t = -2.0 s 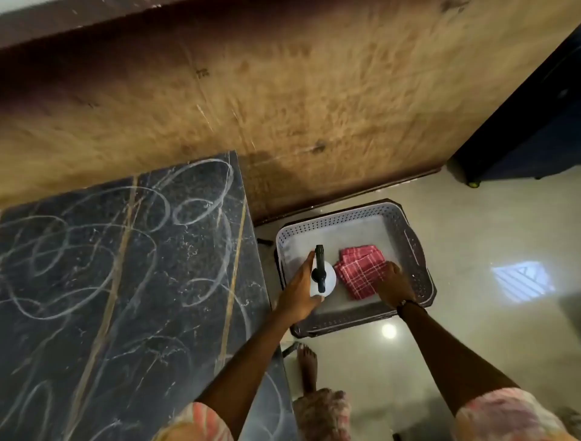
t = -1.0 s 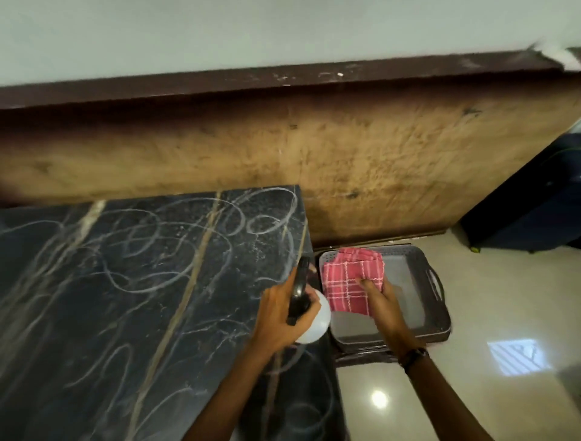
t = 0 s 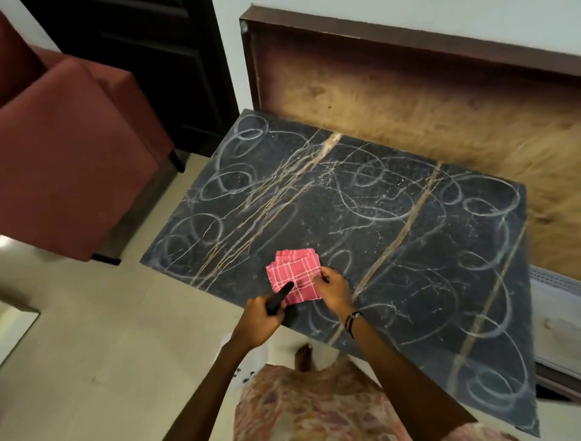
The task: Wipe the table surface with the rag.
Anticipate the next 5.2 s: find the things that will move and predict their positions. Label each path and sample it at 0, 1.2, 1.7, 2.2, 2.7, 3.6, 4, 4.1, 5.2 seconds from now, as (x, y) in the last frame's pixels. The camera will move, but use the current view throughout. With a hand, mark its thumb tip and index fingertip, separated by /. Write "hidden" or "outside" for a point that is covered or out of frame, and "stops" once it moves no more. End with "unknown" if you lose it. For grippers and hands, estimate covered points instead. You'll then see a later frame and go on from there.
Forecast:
white spray bottle with black trigger: (254, 336) (262, 342) (261, 340) (222, 329) (125, 294) (90, 276) (97, 277) (96, 277) (125, 223)
red checkered rag: (295, 275) (297, 275) (297, 275) (290, 274) (208, 262) (177, 249) (190, 219) (177, 220) (216, 216)
left hand: (280, 312)/(282, 314) (291, 311)/(291, 308) (293, 307)/(292, 307) (255, 302)/(261, 298) (143, 266)/(141, 251) (112, 258)/(112, 235) (115, 257)/(124, 243) (114, 258)/(123, 242) (144, 207)/(149, 193)
right hand: (316, 277)/(313, 282) (322, 279)/(319, 282) (319, 277)/(319, 288) (300, 270)/(304, 274) (210, 278)/(208, 268) (165, 265)/(169, 247) (179, 230)/(185, 215) (163, 230)/(171, 215) (205, 231)/(212, 212)

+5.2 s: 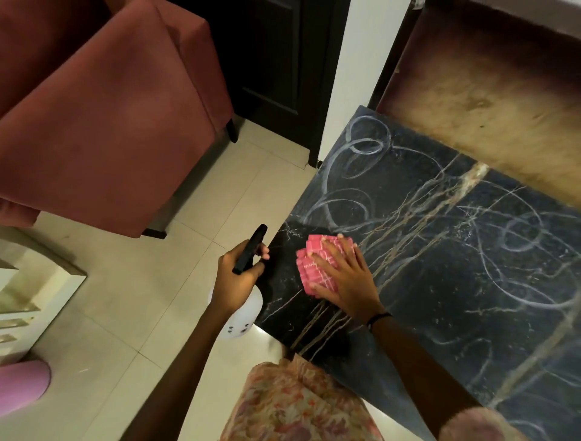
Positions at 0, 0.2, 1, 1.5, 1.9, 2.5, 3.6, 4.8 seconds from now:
white spray bottle with black trigger: (241, 291) (252, 279) (281, 258) (298, 237) (310, 219) (329, 182) (344, 172) (353, 177)
red checkered rag: (324, 263) (311, 217) (312, 202) (350, 185) (350, 204) (356, 177) (382, 152) (439, 178)
left hand: (260, 267)/(270, 250) (272, 256)/(282, 239) (300, 236)/(306, 226) (316, 215)/(324, 205) (326, 199)/(336, 189) (351, 162)/(359, 151) (358, 154)/(369, 145) (379, 162)/(385, 159)
right hand: (312, 284)/(316, 253) (292, 230)/(301, 206) (293, 217)/(299, 195) (334, 199)/(339, 178) (338, 219)/(336, 197) (342, 191)/(341, 169) (368, 164)/(373, 143) (420, 190)/(431, 168)

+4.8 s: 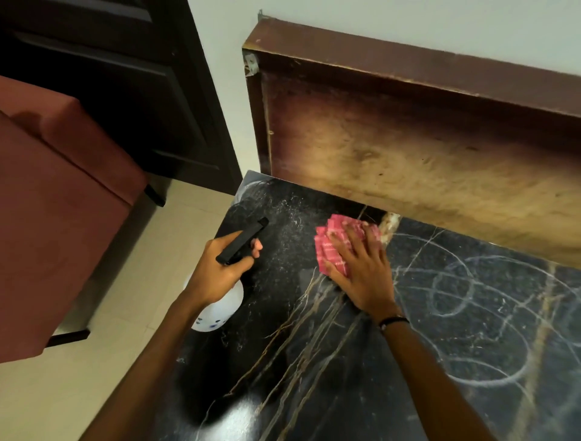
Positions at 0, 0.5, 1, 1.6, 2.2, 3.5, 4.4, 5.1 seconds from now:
white spray bottle with black trigger: (221, 286) (245, 296) (253, 321) (233, 391) (216, 440) outside outside outside
red checkered rag: (345, 244) (368, 238) (375, 251) (330, 273) (335, 306) (277, 427) outside outside
left hand: (252, 258)/(262, 248) (284, 272)/(294, 267) (286, 292)/(299, 285) (270, 354)/(284, 350) (260, 396)/(272, 395) outside outside outside
right hand: (326, 263)/(335, 232) (345, 253)/(357, 226) (347, 262)/(362, 236) (302, 288)/(316, 259) (301, 322)/(319, 287) outside/(264, 401) outside outside

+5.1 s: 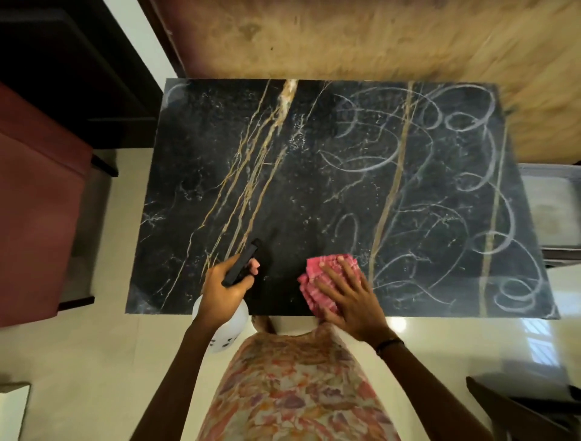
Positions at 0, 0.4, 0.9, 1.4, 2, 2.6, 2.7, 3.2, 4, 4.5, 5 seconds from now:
white spray bottle with black trigger: (225, 305) (263, 294) (295, 275) (314, 265) (297, 224) (287, 185) (287, 180) (288, 149) (281, 131) (290, 137) (331, 137)
red checkered rag: (329, 283) (317, 278) (351, 256) (381, 222) (359, 176) (358, 139) (334, 137) (353, 108) (298, 91) (357, 83) (403, 82)
left hand: (250, 277)/(259, 267) (285, 266)/(295, 258) (313, 249)/(324, 240) (333, 240)/(342, 231) (319, 202)/(326, 194) (307, 166)/(315, 156) (308, 158)/(313, 152) (304, 126)/(311, 119) (302, 107)/(306, 102) (311, 115)/(315, 109) (350, 117)/(355, 110)
right hand: (320, 306)/(316, 275) (311, 304)/(303, 275) (342, 280)/(336, 251) (367, 241)/(365, 216) (345, 191)/(345, 171) (343, 152)/(345, 137) (320, 146)/(322, 135) (337, 119)/(341, 105) (287, 109)/(287, 92) (339, 93)/(345, 77) (385, 92)/(391, 77)

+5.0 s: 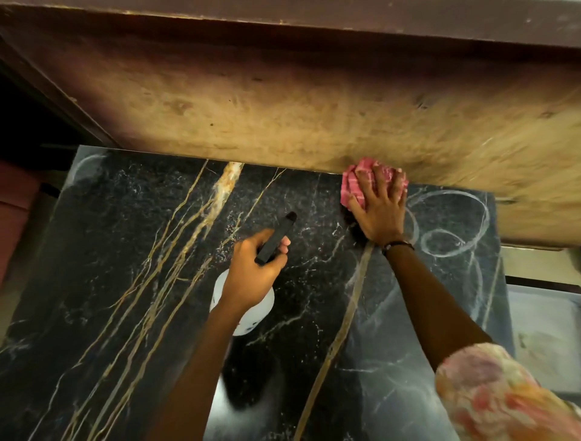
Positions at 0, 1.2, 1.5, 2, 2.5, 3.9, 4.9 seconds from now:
white spray bottle with black trigger: (250, 283) (301, 325) (315, 341) (317, 383) (317, 415) outside outside
red checkered rag: (372, 185) (427, 199) (389, 263) (381, 274) (381, 263) (360, 423) outside
left hand: (282, 251)/(289, 245) (337, 296)/(343, 287) (352, 310)/(358, 302) (350, 345)/(361, 340) (347, 374)/(356, 369) outside outside
right hand: (347, 199)/(360, 173) (403, 212)/(415, 185) (378, 286)/(377, 251) (365, 298)/(365, 262) (359, 284)/(362, 252) outside/(340, 415) outside

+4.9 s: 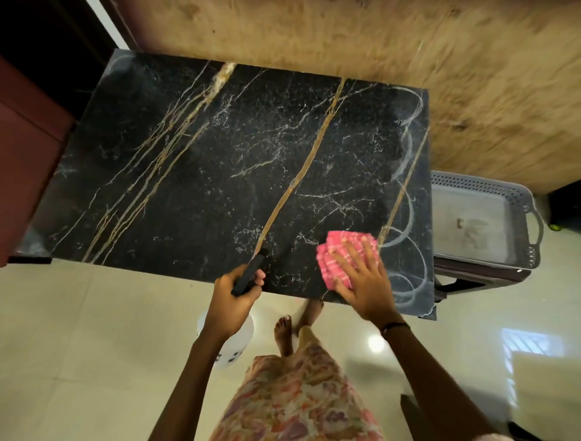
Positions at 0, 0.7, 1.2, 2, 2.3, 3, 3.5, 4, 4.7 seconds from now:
white spray bottle with black trigger: (231, 317) (266, 314) (320, 274) (348, 205) (363, 174) (366, 129) (365, 126) (365, 130) (369, 123)
red checkered rag: (347, 259) (405, 245) (412, 247) (413, 168) (388, 170) (405, 143) (379, 87) (416, 88) (414, 89)
left hand: (259, 285)/(264, 279) (292, 287)/(298, 281) (344, 253)/(352, 246) (373, 186)/(379, 182) (387, 157)/(393, 155) (385, 110)/(393, 105) (387, 106)/(390, 104) (383, 109)/(389, 105) (389, 101)/(393, 98)
right hand: (333, 281)/(337, 250) (388, 258)/(396, 235) (400, 265)/(403, 239) (400, 184)/(403, 163) (378, 186)/(376, 164) (395, 158)/(396, 136) (363, 97)/(367, 81) (401, 93)/(411, 78) (402, 93)/(415, 80)

